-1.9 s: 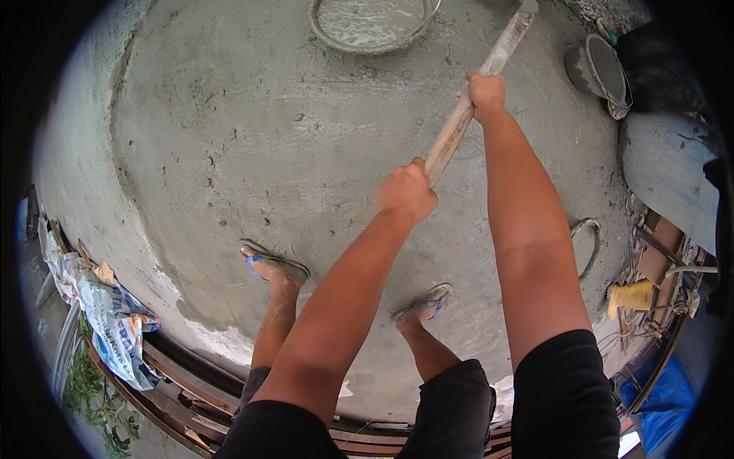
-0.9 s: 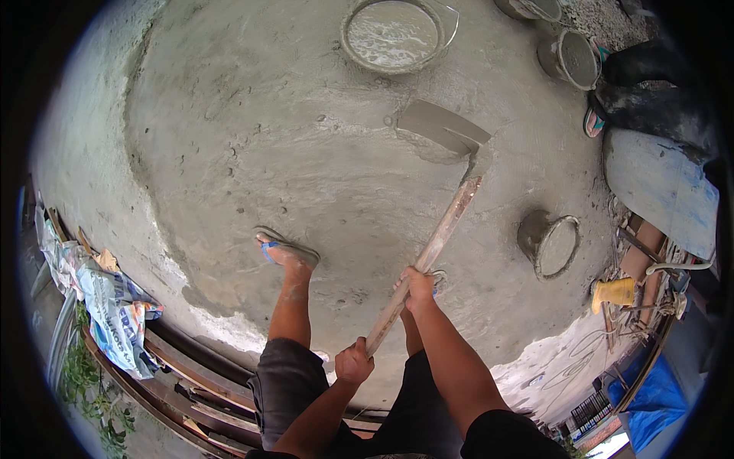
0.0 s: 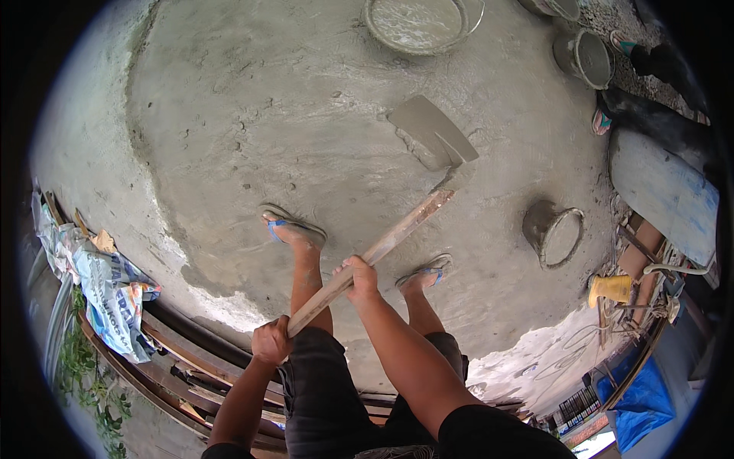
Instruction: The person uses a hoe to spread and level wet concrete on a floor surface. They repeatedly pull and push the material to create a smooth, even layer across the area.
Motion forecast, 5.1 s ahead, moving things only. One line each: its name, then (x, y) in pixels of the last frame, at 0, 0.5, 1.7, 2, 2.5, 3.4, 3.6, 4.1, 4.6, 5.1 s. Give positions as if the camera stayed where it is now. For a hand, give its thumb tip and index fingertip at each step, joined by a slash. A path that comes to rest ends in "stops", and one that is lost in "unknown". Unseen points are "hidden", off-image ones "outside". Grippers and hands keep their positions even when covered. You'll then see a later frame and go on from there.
wooden-handled hoe: (390, 240) (414, 190) (360, 202) (279, 172) (223, 164) (275, 189) (270, 184) (457, 193) (425, 104) (399, 201)
left hand: (292, 329)/(288, 323) (309, 272)/(308, 260) (417, 358)/(402, 347) (363, 337)/(347, 329) (328, 224)/(319, 218) (408, 271)/(393, 270) (383, 220)/(390, 216) (569, 289)/(569, 289) (476, 267)/(460, 253) (399, 348)/(390, 340)
right hand: (350, 255)/(353, 256) (379, 198)/(380, 202) (359, 247)/(367, 237) (292, 228)/(298, 214) (241, 182)/(250, 163) (295, 223)/(300, 206) (298, 199)/(301, 185) (497, 245)/(500, 229) (418, 140)/(425, 137) (382, 249)/(389, 249)

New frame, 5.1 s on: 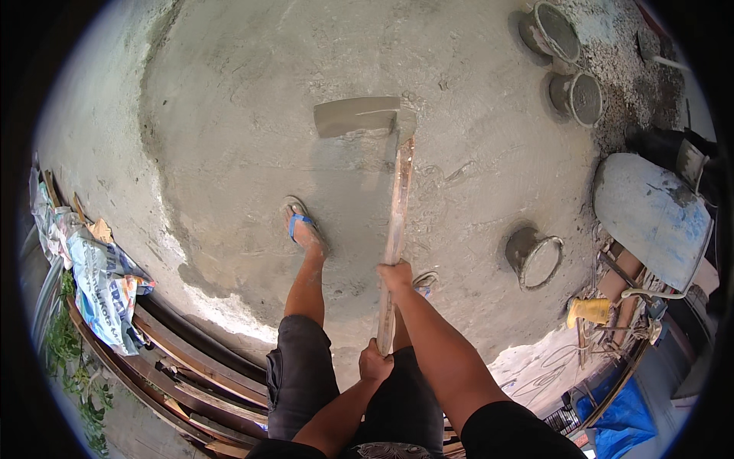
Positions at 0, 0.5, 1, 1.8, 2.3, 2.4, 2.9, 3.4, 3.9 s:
wooden-handled hoe: (397, 224) (470, 122) (413, 233) (417, 265) (439, 313) (460, 323) (440, 276) (460, 143) (411, 226)
left hand: (388, 354)/(381, 347) (414, 232)/(410, 220) (340, 363)/(333, 350) (332, 403)/(319, 367) (319, 431)/(340, 394) (346, 410)/(372, 376) (290, 293)/(315, 270) (324, 296)/(331, 268) (233, 342)/(235, 328)
right hand: (379, 265)/(384, 266) (449, 128)/(451, 135) (381, 250)/(383, 252) (430, 268)/(428, 270) (421, 302)/(417, 301) (440, 312)/(436, 313) (426, 260)/(425, 262) (436, 138)/(440, 141) (370, 224)/(376, 224)

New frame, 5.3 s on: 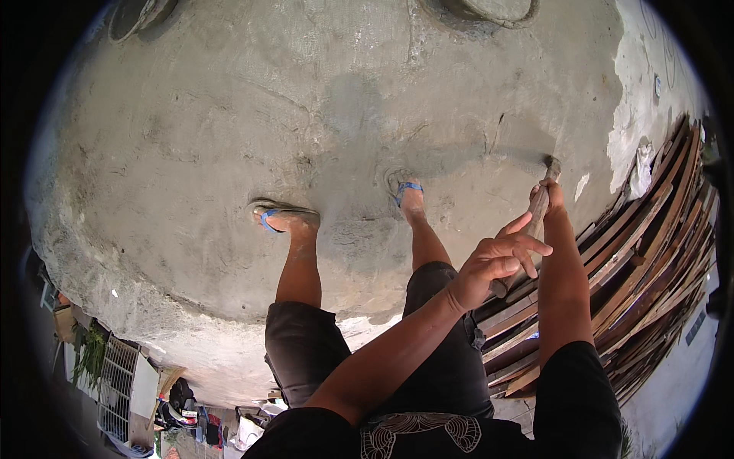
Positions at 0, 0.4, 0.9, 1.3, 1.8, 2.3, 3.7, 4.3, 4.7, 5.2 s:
wooden-handled hoe: (538, 209) (471, 223) (361, 218) (372, 155) hidden (555, 76) (463, 304) (368, 279) (276, 263) (112, 212)
left hand: (513, 263)/(529, 273) (456, 394)/(463, 399) (371, 418)/(357, 431) outside unknown
right hand: (541, 179)/(541, 183) (481, 203)/(483, 211) (381, 192)/(381, 199) (360, 141)/(361, 147) (595, 17)/(589, 24) (539, 63)/(541, 64) (464, 282)/(460, 283) (383, 240)/(382, 241) (322, 219)/(324, 221) (167, 155)/(168, 161)

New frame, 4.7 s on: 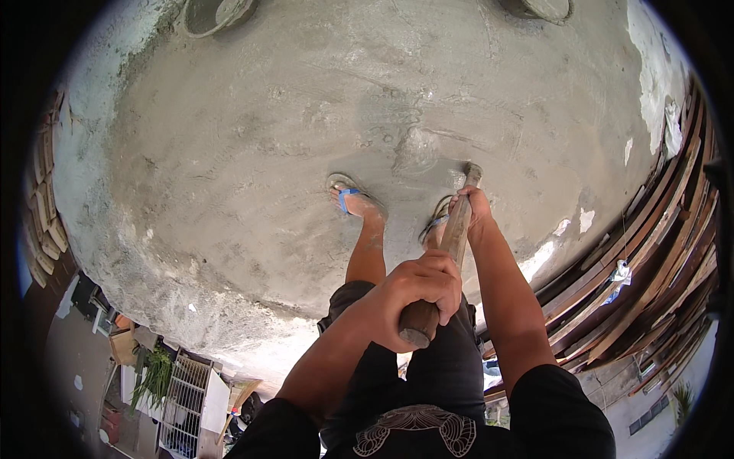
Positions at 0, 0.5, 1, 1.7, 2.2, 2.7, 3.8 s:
wooden-handled hoe: (461, 213) (319, 153) hidden (616, 33) (577, 108) (448, 137) (559, 212)
left hand: (433, 323)/(433, 322) (371, 383)/(388, 365) unknown
right hand: (461, 188)/(460, 190) (325, 127)/(323, 133) outside (600, 35)/(601, 37) (569, 99)/(570, 103) (457, 113)/(459, 114) (539, 181)/(538, 187)

